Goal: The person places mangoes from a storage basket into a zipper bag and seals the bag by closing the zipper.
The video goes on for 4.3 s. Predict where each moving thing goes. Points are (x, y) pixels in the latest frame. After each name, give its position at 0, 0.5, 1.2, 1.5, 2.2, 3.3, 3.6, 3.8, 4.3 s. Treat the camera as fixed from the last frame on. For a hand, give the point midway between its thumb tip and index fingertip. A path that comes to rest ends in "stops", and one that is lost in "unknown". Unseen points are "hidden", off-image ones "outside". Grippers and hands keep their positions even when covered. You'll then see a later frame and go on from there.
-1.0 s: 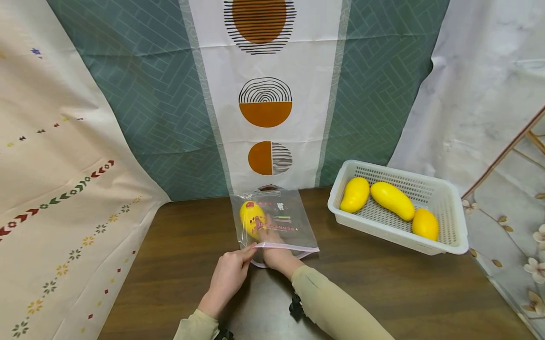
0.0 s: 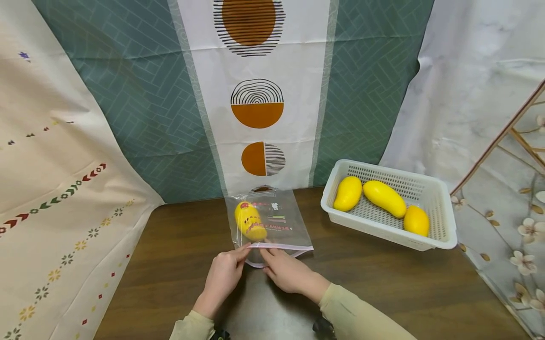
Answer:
right hand: (258, 259) (263, 260) (277, 261) (287, 255) (319, 242) (356, 209) (366, 199) (370, 198) (379, 195)

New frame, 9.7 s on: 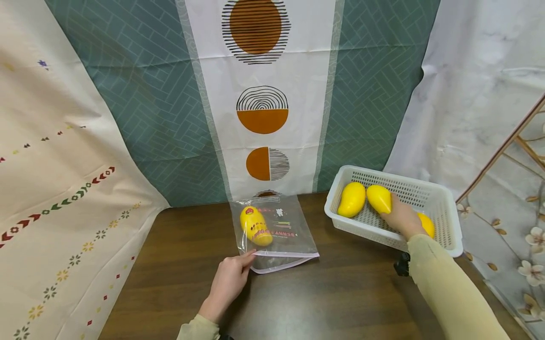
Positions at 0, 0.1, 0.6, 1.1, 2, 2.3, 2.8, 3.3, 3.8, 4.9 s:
long yellow mango: (384, 204) (384, 204) (384, 200) (379, 196) (363, 190) (356, 193) (339, 206) (319, 228) (305, 248) (294, 272)
right hand: (386, 204) (385, 204) (386, 199) (383, 197) (367, 192) (360, 195) (344, 211) (323, 232) (310, 251) (298, 273)

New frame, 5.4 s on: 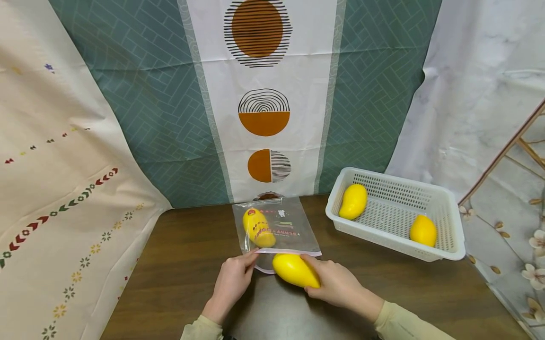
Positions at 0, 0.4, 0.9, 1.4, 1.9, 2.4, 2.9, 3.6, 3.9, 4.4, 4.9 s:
long yellow mango: (296, 271) (295, 266) (291, 267) (288, 267) (286, 263) (292, 255) (285, 252) (280, 237) (280, 231) (279, 227) (280, 226)
right hand: (302, 273) (301, 272) (295, 275) (295, 275) (293, 269) (291, 267) (285, 270) (281, 250) stops

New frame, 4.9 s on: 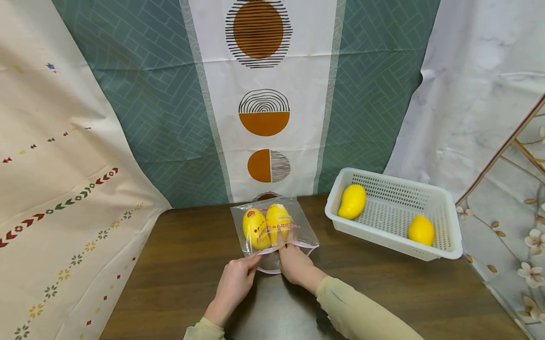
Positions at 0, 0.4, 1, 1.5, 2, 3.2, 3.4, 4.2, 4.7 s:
right hand: (278, 247) (277, 255) (279, 260) (289, 262) (295, 256) (298, 252) (298, 251) (321, 237) (346, 228)

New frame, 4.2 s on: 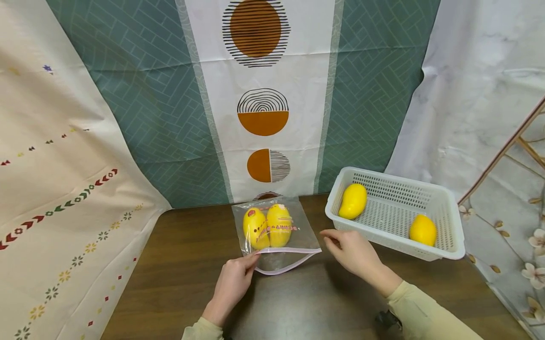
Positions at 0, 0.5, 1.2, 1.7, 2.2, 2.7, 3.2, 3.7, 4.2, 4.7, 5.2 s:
right hand: (320, 238) (346, 228) (389, 214) (404, 214) (414, 215) (416, 220) (415, 223) stops

